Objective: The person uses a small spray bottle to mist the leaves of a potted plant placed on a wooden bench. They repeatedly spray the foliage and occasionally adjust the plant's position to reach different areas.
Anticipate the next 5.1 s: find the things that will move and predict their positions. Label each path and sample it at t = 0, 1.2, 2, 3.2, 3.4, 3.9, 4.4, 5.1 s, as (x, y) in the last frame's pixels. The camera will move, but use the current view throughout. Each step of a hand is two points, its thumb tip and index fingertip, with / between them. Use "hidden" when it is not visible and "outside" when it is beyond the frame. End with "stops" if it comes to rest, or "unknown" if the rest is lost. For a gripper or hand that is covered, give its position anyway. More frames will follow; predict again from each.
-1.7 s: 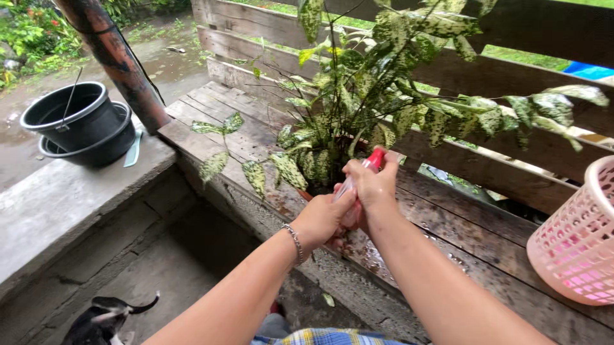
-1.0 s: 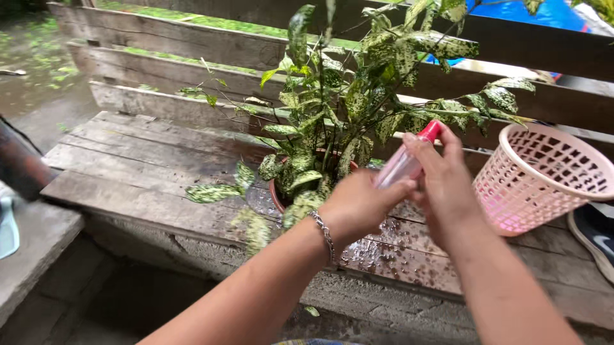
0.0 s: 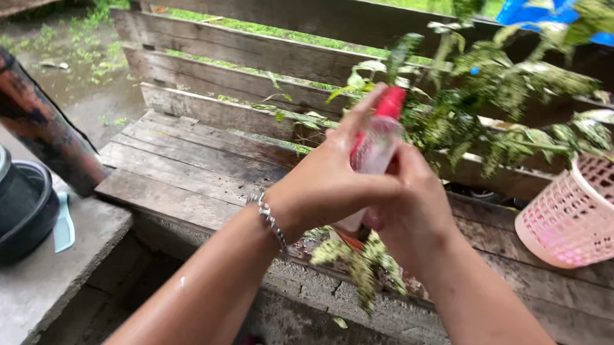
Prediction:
clear spray bottle with red nozzle: (372, 158) (340, 32) (373, 41) (370, 29) (373, 32) (394, 27) (392, 19) (344, 5)
left hand: (393, 186)/(380, 82) (342, 62)/outside (376, 55)/outside (361, 49)/outside (370, 41)/(418, 7) (385, 43)/(442, 1) (392, 29)/outside (326, 27)/outside
right hand: (385, 144)/(360, 139) (417, 75)/(418, 84) (412, 61)/(405, 73) (419, 62)/(413, 63) (435, 67)/(421, 59) (429, 57)/(470, 37) (405, 37)/(441, 6) (409, 54)/(392, 29)

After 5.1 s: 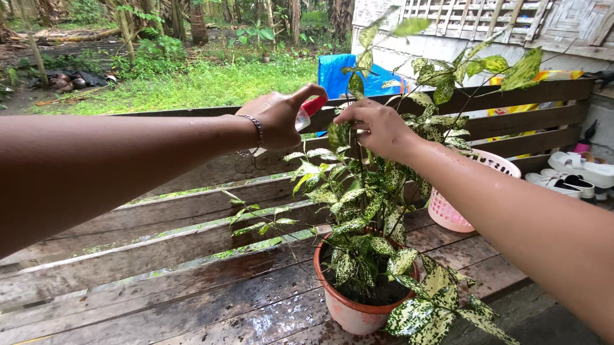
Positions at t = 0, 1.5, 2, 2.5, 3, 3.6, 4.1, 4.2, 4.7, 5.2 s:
clear spray bottle with red nozzle: (301, 118) (309, 127) (309, 130) (307, 138) (298, 133) (345, 122) (448, 152) (455, 146) (425, 167) (425, 216)
left hand: (292, 138)/(326, 98) (303, 132)/(330, 109) (303, 137)/(330, 110) (304, 150)/(329, 118) (302, 143)/(318, 107) (347, 83)/(354, 92) (452, 133)/(401, 113) (453, 138)/(413, 133) (414, 165)/(397, 181) (407, 207)/(399, 227)
right hand: (358, 136)/(338, 123) (333, 125)/(334, 125) (334, 129)/(338, 125) (355, 92)/(348, 84) (393, 69)/(391, 50) (350, 108)/(366, 71) (434, 137)/(475, 89) (439, 126)/(485, 78) (404, 152)/(430, 119) (401, 198)/(427, 175)

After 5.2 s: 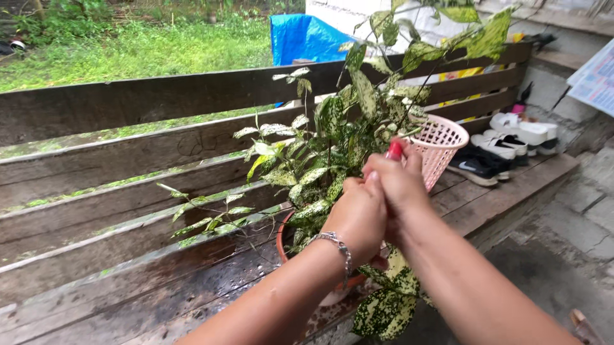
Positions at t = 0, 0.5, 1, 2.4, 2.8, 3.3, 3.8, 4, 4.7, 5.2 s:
clear spray bottle with red nozzle: (391, 182) (416, 185) (430, 210) (379, 215) (318, 229) (222, 261) (189, 295) (226, 291) (246, 287) (240, 305)
speckled plant in a terracotta-colored pot: (326, 190) (326, 190) (326, 190) (311, 195) (246, 214) (113, 246) (77, 249) (72, 251) (115, 241) (115, 241)
left hand: (374, 174)/(365, 195) (294, 200)/(308, 199) (242, 268)/(256, 265) (280, 251)/(278, 260) (200, 285)/(203, 287) (64, 327)/(70, 331) outside outside outside (199, 296)/(215, 292)
right hand: (368, 165)/(393, 140) (394, 177)/(408, 139) (410, 206)/(420, 171) (370, 211)/(367, 220) (300, 231)/(303, 232) (204, 246)/(210, 246) (170, 276)/(178, 280) (211, 270)/(216, 276) (224, 272)/(230, 275) (216, 293)/(213, 244)

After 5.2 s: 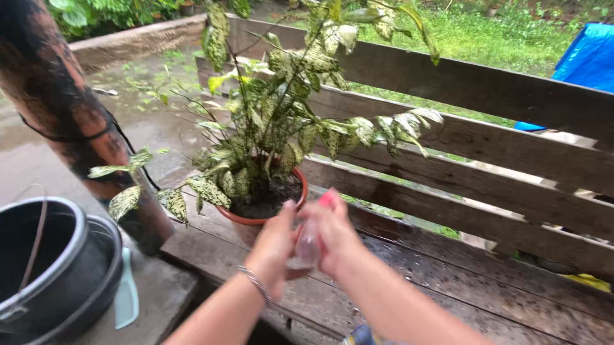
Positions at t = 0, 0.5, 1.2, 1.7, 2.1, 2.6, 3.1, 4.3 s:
clear spray bottle with red nozzle: (310, 238) (346, 181) (388, 186) (362, 168) (322, 133) (350, 116) (378, 132) (300, 139)
left hand: (291, 205)/(304, 217) (335, 172)/(338, 201) (367, 197)/(377, 214) (340, 183)/(357, 183) (328, 152)/(328, 135) (372, 137)/(352, 128) (398, 148)/(373, 150) (321, 158)/(306, 157)
right hand: (302, 215)/(329, 192) (333, 163)/(362, 145) (377, 176)/(407, 158) (348, 152)/(375, 122) (319, 104)/(345, 81) (369, 40)/(332, 92) (407, 58)/(359, 105) (308, 73)/(275, 128)

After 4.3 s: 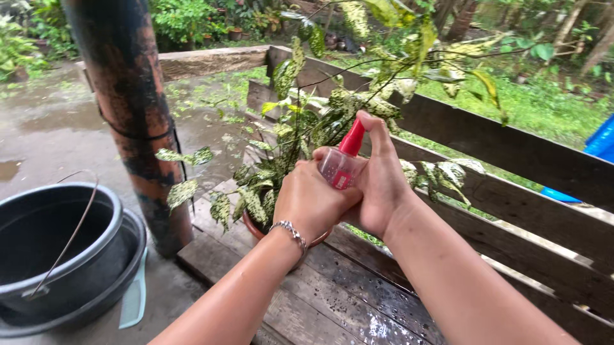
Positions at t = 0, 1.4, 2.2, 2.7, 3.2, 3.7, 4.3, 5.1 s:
clear spray bottle with red nozzle: (340, 171) (369, 199) (351, 200) (329, 198) (329, 203) (406, 214) (456, 222) (377, 213)
left hand: (358, 193)/(339, 188) (391, 222)/(380, 221) (370, 219)/(357, 219) (344, 215)/(333, 214) (346, 213)/(332, 218) (415, 237)/(394, 230) (462, 242)/(444, 236) (395, 229)/(376, 230)
right hand: (364, 110)/(317, 156) (373, 153)/(346, 191) (359, 162)/(334, 191) (333, 164)/(312, 190) (334, 168)/(314, 192) (433, 177)/(392, 199) (490, 185)/(445, 202) (394, 171)/(366, 201)

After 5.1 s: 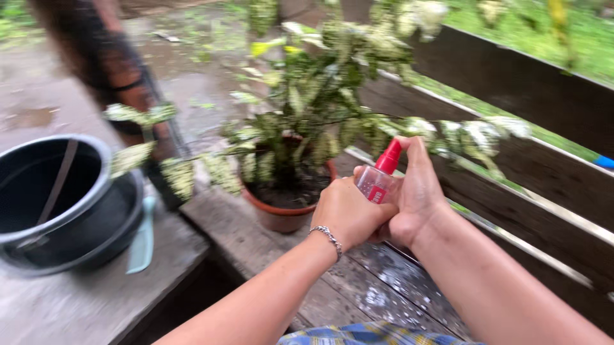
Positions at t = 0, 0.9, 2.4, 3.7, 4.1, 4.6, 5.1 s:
clear spray bottle with red nozzle: (375, 188) (240, 122) (424, 143) outside outside (398, 138) (334, 213)
left hand: (393, 209)/(375, 208) (258, 130)/(269, 122) (454, 197)/(433, 200) outside outside (426, 175)/(416, 166) (348, 244)/(343, 232)
right hand: (401, 139)/(363, 173) (219, 122)/(221, 54) (365, 113)/outside outside (609, 72)/outside (365, 122)/(415, 64) (365, 47)/(363, 96)

